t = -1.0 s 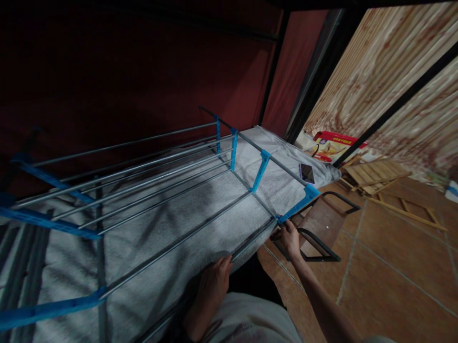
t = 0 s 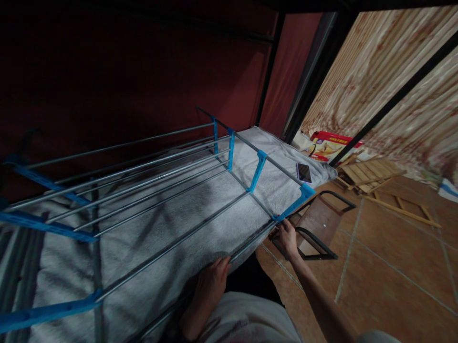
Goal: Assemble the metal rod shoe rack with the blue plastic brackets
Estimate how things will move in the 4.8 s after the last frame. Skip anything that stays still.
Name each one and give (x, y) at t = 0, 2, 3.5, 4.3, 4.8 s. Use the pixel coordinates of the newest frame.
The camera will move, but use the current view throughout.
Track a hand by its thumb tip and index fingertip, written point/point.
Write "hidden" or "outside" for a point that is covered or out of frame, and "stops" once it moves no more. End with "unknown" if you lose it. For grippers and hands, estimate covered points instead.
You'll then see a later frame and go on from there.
gray metal rod: (209, 273) (171, 332) outside (181, 325) (185, 321)
left hand: (226, 265)/(231, 259) (205, 291)/(210, 276) outside outside outside
right hand: (280, 225)/(274, 221) (246, 271)/(240, 267) outside outside outside/(160, 342)

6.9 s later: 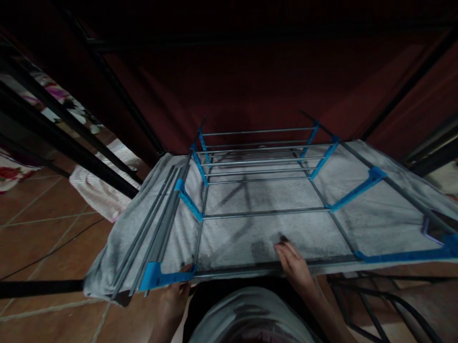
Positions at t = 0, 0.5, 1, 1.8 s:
metal shoe rack frame with blue brackets: (263, 195) (261, 193) (258, 194) (256, 186)
left hand: (191, 280)/(191, 275) (176, 254)/(185, 253) (170, 254)/(180, 276) (175, 244)/(180, 264)
right hand: (280, 253)/(274, 250) (422, 267)/(421, 266) (423, 253)/(411, 255) (403, 234)/(394, 237)

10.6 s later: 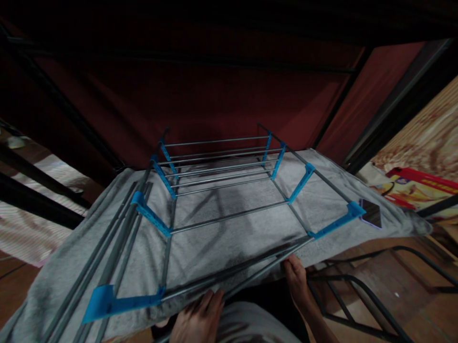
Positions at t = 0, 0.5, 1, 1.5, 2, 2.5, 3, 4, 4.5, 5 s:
gray metal rod: hidden (232, 263) (229, 246) (223, 241) (225, 239) (231, 236) (236, 232) (237, 231) (228, 230) (219, 226)
right hand: (286, 261)/(282, 266) (287, 260)/(281, 262) (288, 253)/(282, 254) (286, 230)/(282, 222) (282, 220)/(282, 217) (282, 220)/(282, 213) (280, 222)/(278, 214) (279, 222)/(277, 215) (278, 221)/(276, 214) (282, 215)/(290, 208)

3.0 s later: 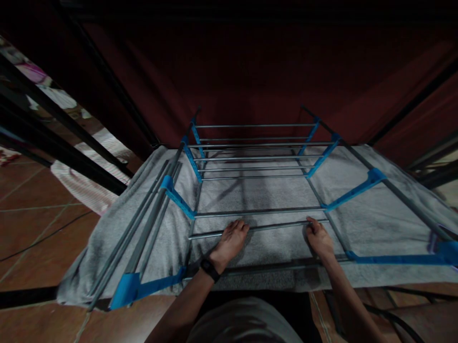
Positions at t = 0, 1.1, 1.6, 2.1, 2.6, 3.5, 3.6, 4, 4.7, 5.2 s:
gray metal rod: (258, 228) (259, 226) (249, 224) (242, 219) (246, 215) stops
left hand: (242, 234)/(249, 232) (249, 232)/(257, 228) (249, 228)/(257, 224) (247, 221)/(253, 217) (254, 217)/(257, 212) (256, 214)/(259, 210) stops
right hand: (310, 228)/(308, 218) (309, 228)/(306, 219) (308, 227)/(306, 218) (315, 221)/(324, 215) (328, 221)/(332, 213) (327, 227)/(328, 216) stops

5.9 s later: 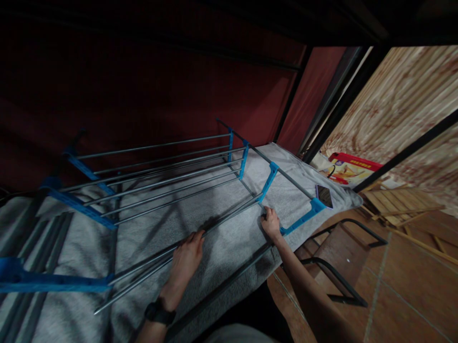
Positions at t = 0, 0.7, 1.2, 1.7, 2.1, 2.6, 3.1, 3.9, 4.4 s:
gray metal rod: (189, 244) (188, 243) (187, 242) (188, 243) (197, 240) (200, 237) stops
left hand: (201, 239)/(204, 232) (200, 238)/(203, 230) (198, 238)/(203, 230) (201, 238)/(204, 230) (199, 242)/(208, 233) (197, 246)/(207, 235) (194, 247)/(202, 236) (162, 318)/(173, 296) (143, 307)/(144, 293)
right hand: (264, 218)/(265, 208) (264, 218)/(264, 208) (264, 218)/(265, 208) (265, 218)/(265, 208) (265, 218)/(266, 208) (264, 218)/(267, 209) (253, 223)/(250, 211) (194, 259)/(177, 256) (174, 260)/(165, 260)

